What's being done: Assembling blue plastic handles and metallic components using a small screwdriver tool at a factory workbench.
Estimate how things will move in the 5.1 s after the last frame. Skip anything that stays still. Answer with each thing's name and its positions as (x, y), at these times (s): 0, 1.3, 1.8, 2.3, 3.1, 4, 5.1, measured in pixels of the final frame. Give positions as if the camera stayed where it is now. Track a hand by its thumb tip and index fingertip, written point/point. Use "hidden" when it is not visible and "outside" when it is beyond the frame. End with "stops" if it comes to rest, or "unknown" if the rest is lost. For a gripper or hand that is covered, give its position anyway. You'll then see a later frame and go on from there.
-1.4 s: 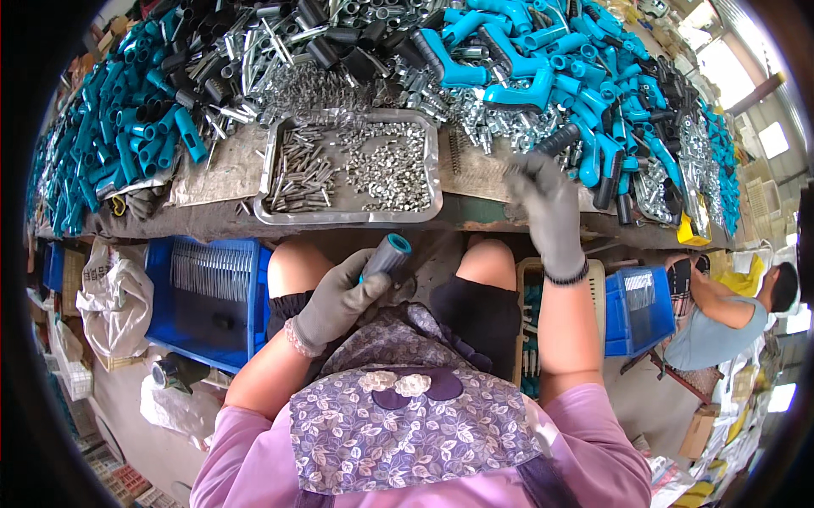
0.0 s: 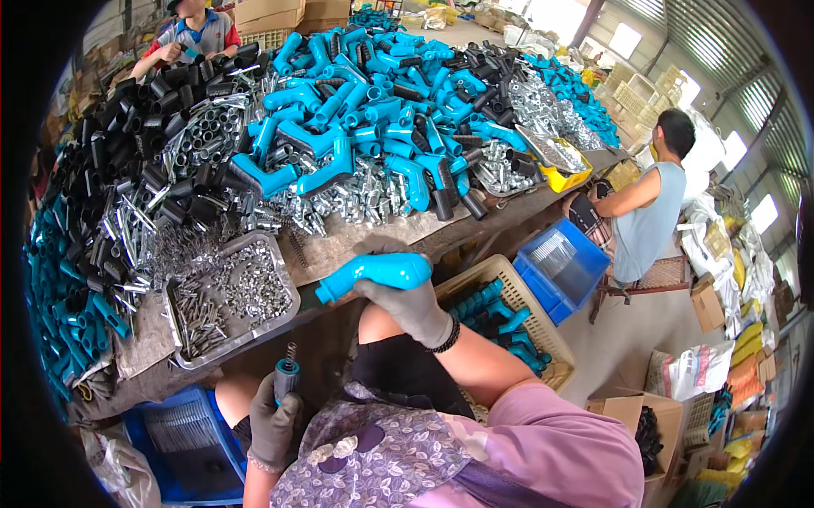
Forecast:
blue L-shaped plastic handle: (379, 271) (345, 398) (370, 388) (385, 412) (327, 403) (372, 385) (198, 454)
metal tube with black and blue sleeve: (285, 384) (331, 437) (336, 421) (342, 444) (305, 428) (341, 420) (254, 424)
left hand: (292, 399)/(289, 377) (342, 455)/(321, 428) (354, 439)/(338, 412) (346, 451)/(335, 430) (334, 440)/(326, 413) (360, 435)/(343, 399) (241, 420)/(254, 399)
right hand: (360, 291)/(367, 245) (367, 418)/(345, 361) (389, 359)/(369, 358) (384, 399)/(358, 382) (386, 413)/(353, 407) (340, 350)/(318, 338) (386, 184)/(390, 186)

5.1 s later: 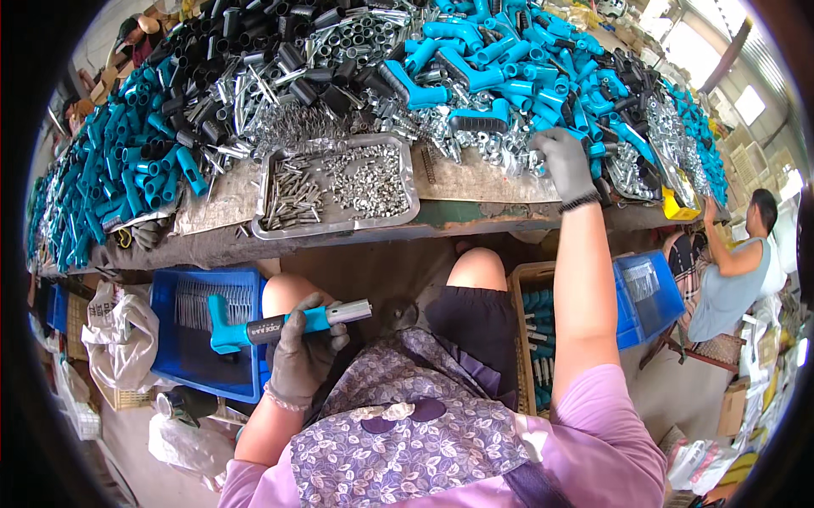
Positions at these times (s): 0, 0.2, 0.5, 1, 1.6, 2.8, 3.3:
blue L-shaped plastic handle: (224, 330) (236, 335) (232, 343) (266, 350) (218, 359) (221, 351) (237, 349)
metal tube with black and blue sleeve: (305, 321) (318, 321) (317, 329) (336, 338) (327, 360) (322, 354) (332, 349)
small silver metal fitting: hidden hidden hidden (414, 324) (414, 344) (418, 341) (422, 333)
left hand: (294, 311)/(318, 296) (303, 312)/(329, 299) (304, 319)/(329, 305) (315, 327)/(351, 317) (362, 363)/(367, 341) (364, 361)/(369, 341) (375, 353)/(379, 338)
right hand: (530, 139)/(531, 143) (506, 168)/(513, 159) (495, 178)/(503, 162) (431, 326)/(420, 312) (411, 342)/(409, 334) (419, 344)/(411, 329) (425, 332)/(416, 335)

